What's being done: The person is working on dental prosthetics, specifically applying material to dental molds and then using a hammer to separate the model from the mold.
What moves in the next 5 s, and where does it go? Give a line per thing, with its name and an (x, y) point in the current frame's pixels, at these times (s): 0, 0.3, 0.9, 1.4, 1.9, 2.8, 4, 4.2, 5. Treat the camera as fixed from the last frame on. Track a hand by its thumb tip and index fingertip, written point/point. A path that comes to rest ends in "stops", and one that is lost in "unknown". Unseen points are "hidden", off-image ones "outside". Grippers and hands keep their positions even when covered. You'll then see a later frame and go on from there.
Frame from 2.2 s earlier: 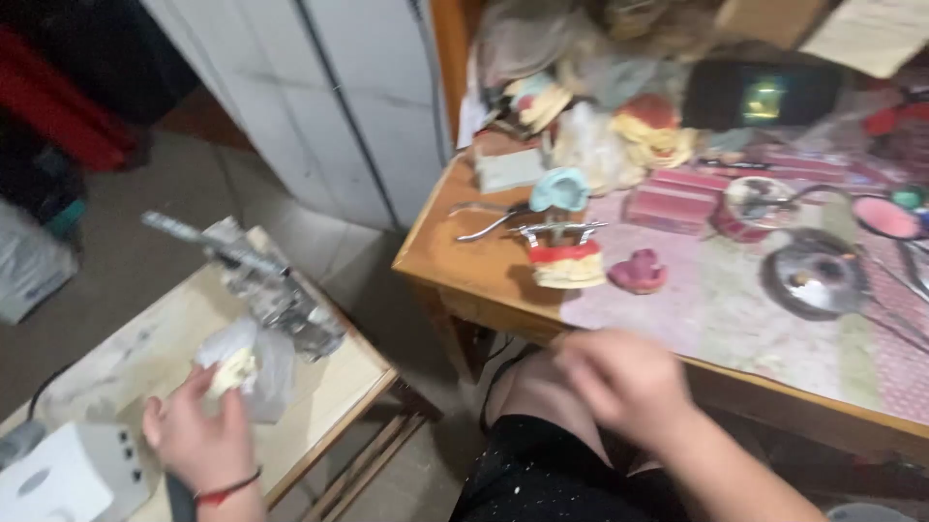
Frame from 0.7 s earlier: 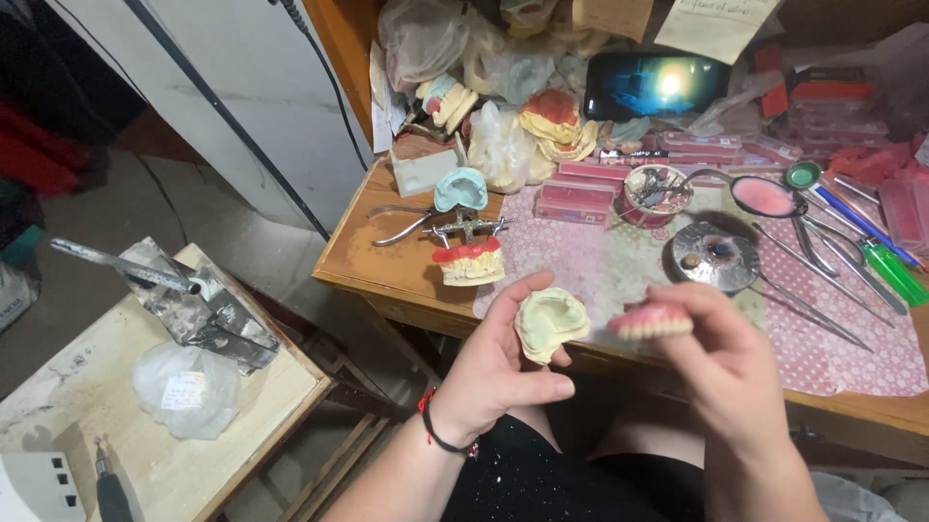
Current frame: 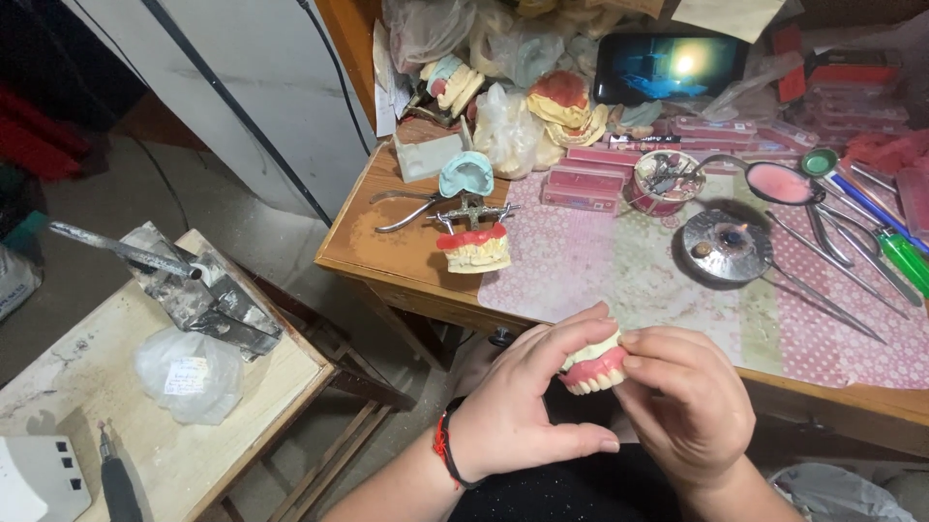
cream plaster dental cast: (592, 347) (597, 356) (600, 359) (606, 357) (567, 378) (561, 347) (567, 346) (576, 355) (579, 354)
pink upper denture: (595, 371) (592, 386) (597, 388) (580, 368) (550, 397) (549, 366) (554, 365) (553, 370) (581, 384)
left hand: (613, 447)/(608, 328) (618, 446)/(614, 345) (605, 429)/(607, 342) (571, 383)/(586, 333) (552, 367)/(561, 352) (564, 367)/(543, 335) (557, 357)/(556, 324) (561, 361)/(553, 321) (556, 357)/(562, 337)
right hand: (610, 377)/(627, 364) (610, 387)/(627, 383) (611, 389)/(627, 379) (605, 388)/(615, 340) (577, 405)/(587, 371) (572, 395)/(582, 347) (593, 395)/(612, 325) (575, 402)/(594, 321) (615, 382)/(607, 346)

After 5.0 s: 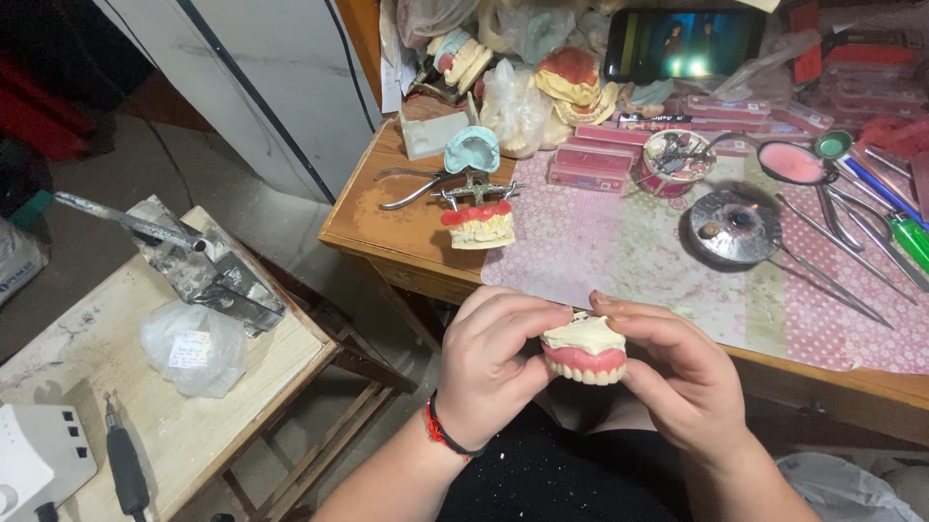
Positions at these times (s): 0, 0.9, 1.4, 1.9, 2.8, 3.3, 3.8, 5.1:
cream plaster dental cast: (584, 335) (644, 326) (661, 274) (681, 266) (686, 268) (707, 264) (663, 289) (383, 426)
pink upper denture: (585, 364) (661, 323) (677, 279) (664, 263) (605, 209) (616, 227) (619, 239) (619, 239)
left hand: (560, 338)/(567, 317) (639, 300)/(659, 276) (699, 320)/(691, 228) (686, 288)/(659, 274) (619, 226)/(615, 223) (636, 254)/(607, 240) (640, 325)/(609, 299) (345, 414)/(333, 436)
right hand: (619, 364)/(612, 328) (645, 376)/(656, 272) (665, 327)/(679, 251) (645, 297)/(687, 241) (651, 297)/(715, 245) (710, 308)/(744, 227) (679, 330)/(693, 255) (375, 408)/(365, 412)

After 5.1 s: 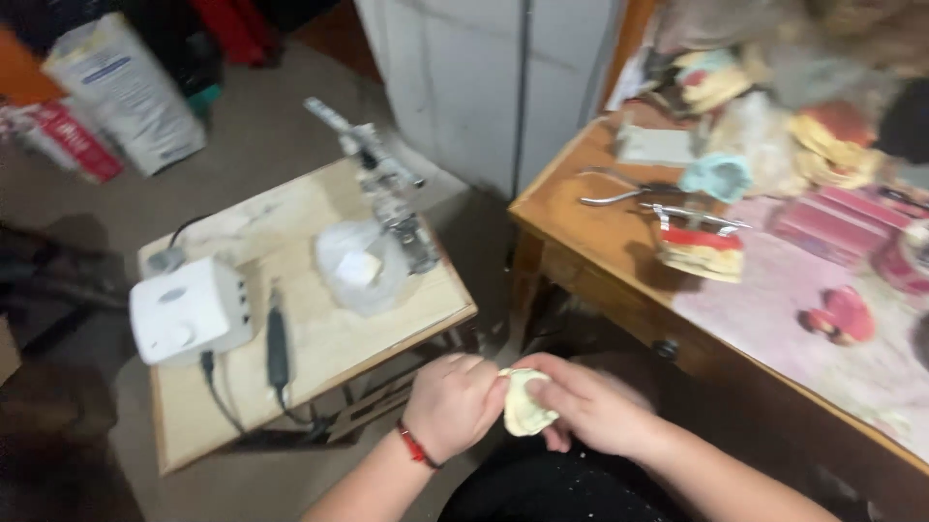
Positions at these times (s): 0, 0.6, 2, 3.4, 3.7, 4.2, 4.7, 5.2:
cream plaster dental cast: (527, 402) (580, 386) (369, 296) (374, 261) stops
pink upper denture: (840, 316) (840, 316) (840, 316) (840, 316) (840, 316) (840, 316) (840, 316) (826, 304)
metal articulator with dental casts and red wax rim: (704, 219) (704, 219) (704, 219) (704, 219) (704, 219) (704, 219) (698, 207) (687, 238)
translucent plastic bag with paper label: (361, 268) (361, 268) (368, 305) (370, 255) (362, 255) stops
left hand: (507, 378)/(485, 393) outside (330, 317)/(331, 312) (361, 298)/(346, 254) (506, 467)/(563, 479) (596, 375)/(617, 353) (695, 188)/(697, 126) (708, 219)/(724, 175)
right hand: (531, 383)/(511, 382) (585, 378)/(567, 371) (375, 285)/(381, 272) (449, 307)/(428, 280) (564, 320)/(546, 292) (715, 397)/(709, 375) (875, 370)/(904, 349) (785, 319)/(851, 310)

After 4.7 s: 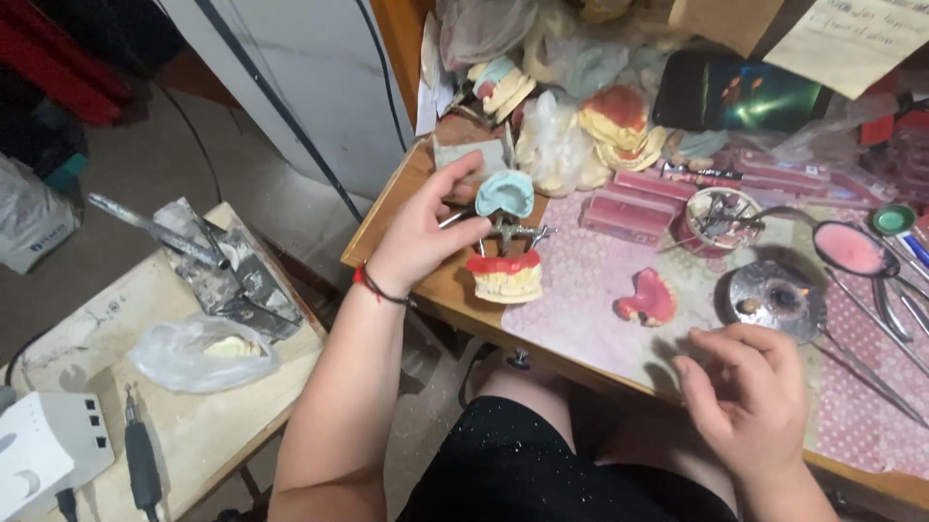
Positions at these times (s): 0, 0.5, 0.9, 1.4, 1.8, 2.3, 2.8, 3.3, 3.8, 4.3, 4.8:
pink upper denture: (647, 297) (644, 298) (673, 311) (715, 320) (669, 276) (643, 251) (648, 246) (641, 241) (644, 314) (656, 338) (661, 340)
metal articulator with dental casts and red wax rim: (505, 236) (508, 265) (528, 284) (624, 302) (631, 314) (629, 320) (637, 316) (629, 309) (642, 322) (651, 335) (656, 337)
left hand: (488, 225)/(480, 159) (517, 246)/(516, 203) (540, 266)/(545, 226) (632, 259)/(644, 201) (643, 267)/(661, 207) (645, 283)/(672, 224) (640, 240)/(660, 222) (627, 229)/(653, 221) (645, 313)/(676, 260) (651, 343)/(684, 292) (656, 343)/(687, 295)
right hand: (683, 361)/(701, 337) (609, 325)/(667, 298) (641, 339)/(698, 296) (707, 337)/(732, 292) (674, 272)/(701, 248) (655, 252)/(676, 233) (644, 263)/(669, 208) (628, 405)/(674, 306) (638, 398)/(717, 332) (641, 406)/(735, 356) (636, 406)/(738, 360)

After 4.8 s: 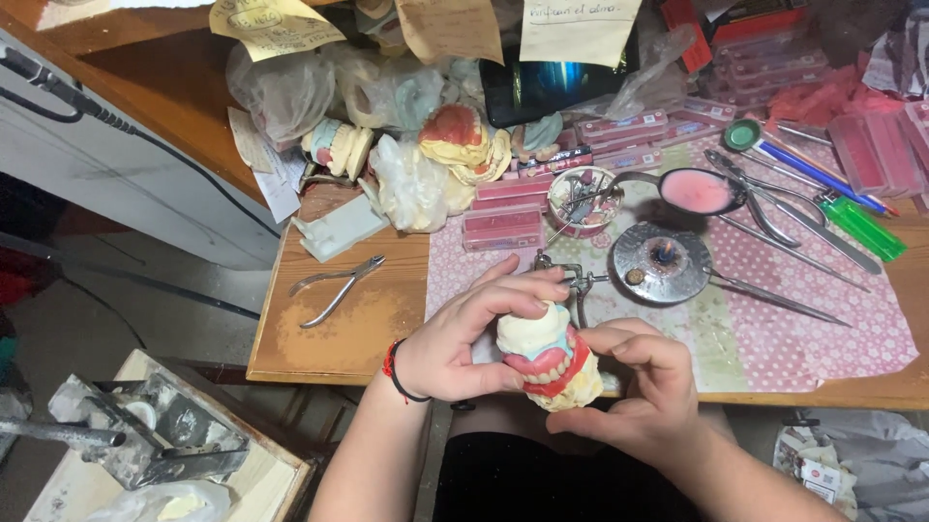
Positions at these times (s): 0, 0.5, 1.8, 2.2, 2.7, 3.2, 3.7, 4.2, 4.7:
pink upper denture: (541, 364) (553, 361) (549, 354) (568, 381) (560, 354) (556, 347) (551, 342) (538, 323) (543, 321)
metal articulator with dental casts and red wax rim: (549, 352) (554, 348) (533, 338) (549, 344) (542, 328) (537, 328) (532, 326) (525, 325) (536, 335)
left hand: (524, 380)/(540, 316) (519, 376)/(541, 294) (482, 375)/(517, 278) (477, 412)/(526, 297) (469, 372)/(522, 273) (471, 368)/(519, 270) (466, 363)/(518, 268) (450, 343)/(512, 252) (480, 330)/(529, 251)
right hand: (555, 429)/(621, 354) (579, 421)/(634, 347) (574, 410)/(600, 323) (582, 400)/(612, 331) (567, 387)/(604, 332) (562, 391)/(597, 332) (563, 395)/(597, 324) (563, 406)/(599, 331) (581, 421)/(627, 346)

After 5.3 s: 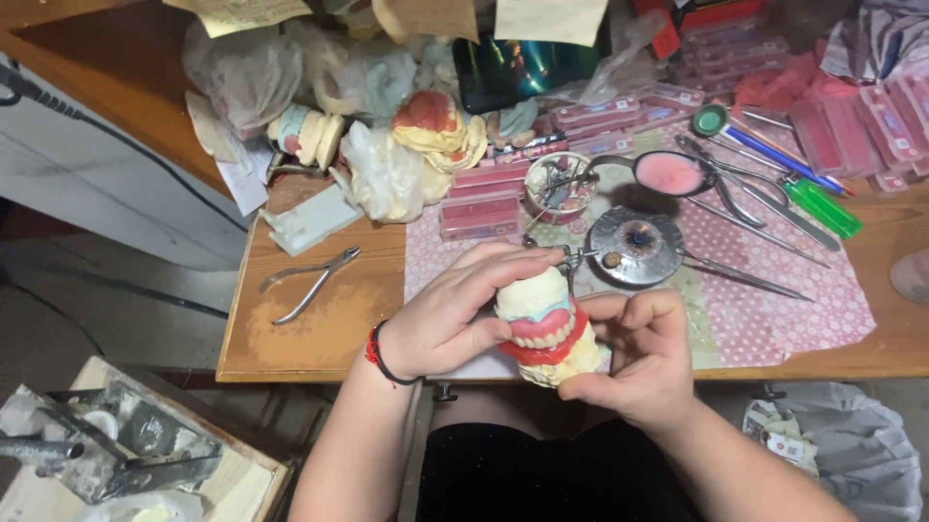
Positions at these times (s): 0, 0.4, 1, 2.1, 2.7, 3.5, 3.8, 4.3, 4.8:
pink upper denture: (541, 329) (537, 326) (534, 330) (540, 332) (542, 328) (538, 329) (536, 333) (475, 285) (457, 309)
metal articulator with dental casts and red wax rim: (549, 325) (550, 316) (548, 318) (547, 321) (544, 323) (542, 324) (539, 327) (499, 308) (468, 329)
left hand: (517, 323)/(545, 267) (510, 313)/(541, 271) (503, 315)/(535, 278) (511, 324)/(541, 272) (510, 330)/(539, 269) (488, 330)/(536, 266) (519, 371)/(547, 268) (429, 279)/(485, 229) (425, 296)/(467, 250)
right hand: (574, 394)/(632, 329) (550, 386)/(631, 345) (542, 383)/(625, 348) (555, 390)/(633, 344) (579, 385)/(627, 327) (582, 385)/(628, 325) (574, 384)/(616, 329) (546, 376)/(573, 312) (546, 250)/(514, 260)

